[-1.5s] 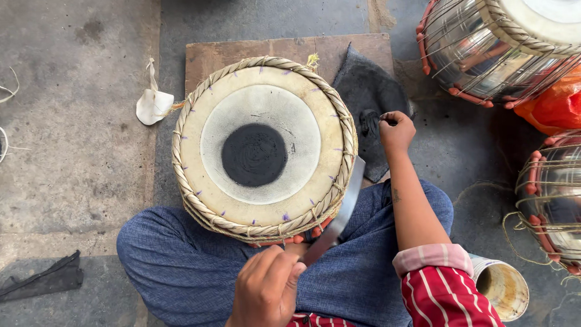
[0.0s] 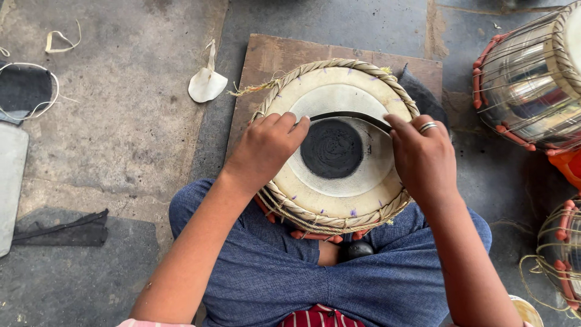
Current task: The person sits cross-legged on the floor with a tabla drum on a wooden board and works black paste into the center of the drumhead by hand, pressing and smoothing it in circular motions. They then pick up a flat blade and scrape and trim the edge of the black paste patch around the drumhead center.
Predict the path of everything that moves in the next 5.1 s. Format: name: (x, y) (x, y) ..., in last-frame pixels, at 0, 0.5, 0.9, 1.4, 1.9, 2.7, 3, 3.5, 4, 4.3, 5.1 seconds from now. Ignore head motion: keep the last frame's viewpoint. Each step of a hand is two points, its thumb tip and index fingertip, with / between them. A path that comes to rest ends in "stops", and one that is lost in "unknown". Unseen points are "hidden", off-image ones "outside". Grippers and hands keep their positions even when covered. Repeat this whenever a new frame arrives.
flat flexible metal blade: (350, 114) (366, 58) outside (371, 118) (355, 111) (348, 154) (366, 128) (345, 103) (355, 135) (358, 148) (360, 173)
left hand: (290, 137)/(305, 118) (299, 110)/(302, 110) (337, 51)/(350, 34) (294, 137)/(319, 109) (287, 131)/(316, 104) (288, 199)/(303, 168) (287, 172)/(315, 139) (287, 127)/(301, 105) (299, 167)/(312, 138) (306, 176)/(317, 150) (306, 198)/(323, 171)
right hand: (396, 137)/(385, 122) (391, 147)/(388, 120) outside/(181, 294) (419, 156)/(423, 137) (403, 144)/(400, 127) (414, 194)/(400, 185) (420, 159)/(427, 139) (401, 136)/(383, 116) (426, 172)/(408, 152) (425, 188)/(402, 163) (429, 211)/(408, 184)

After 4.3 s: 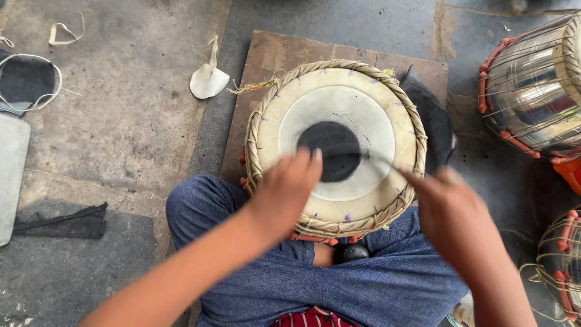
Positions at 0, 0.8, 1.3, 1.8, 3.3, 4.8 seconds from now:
flat flexible metal blade: (358, 152) (359, 176) (361, 187) (356, 175) (338, 114) (354, 142)
left hand: (304, 177)/(316, 152) (304, 200)/(321, 173) (302, 199)/(316, 177) (300, 193)/(310, 173) (290, 141)/(290, 143) (303, 165)/(307, 147)
right hand: (424, 194)/(402, 168) (427, 218)/(407, 189) (421, 234)/(404, 198) (419, 217)/(400, 188) (402, 155)/(379, 131) (418, 180)/(402, 162)

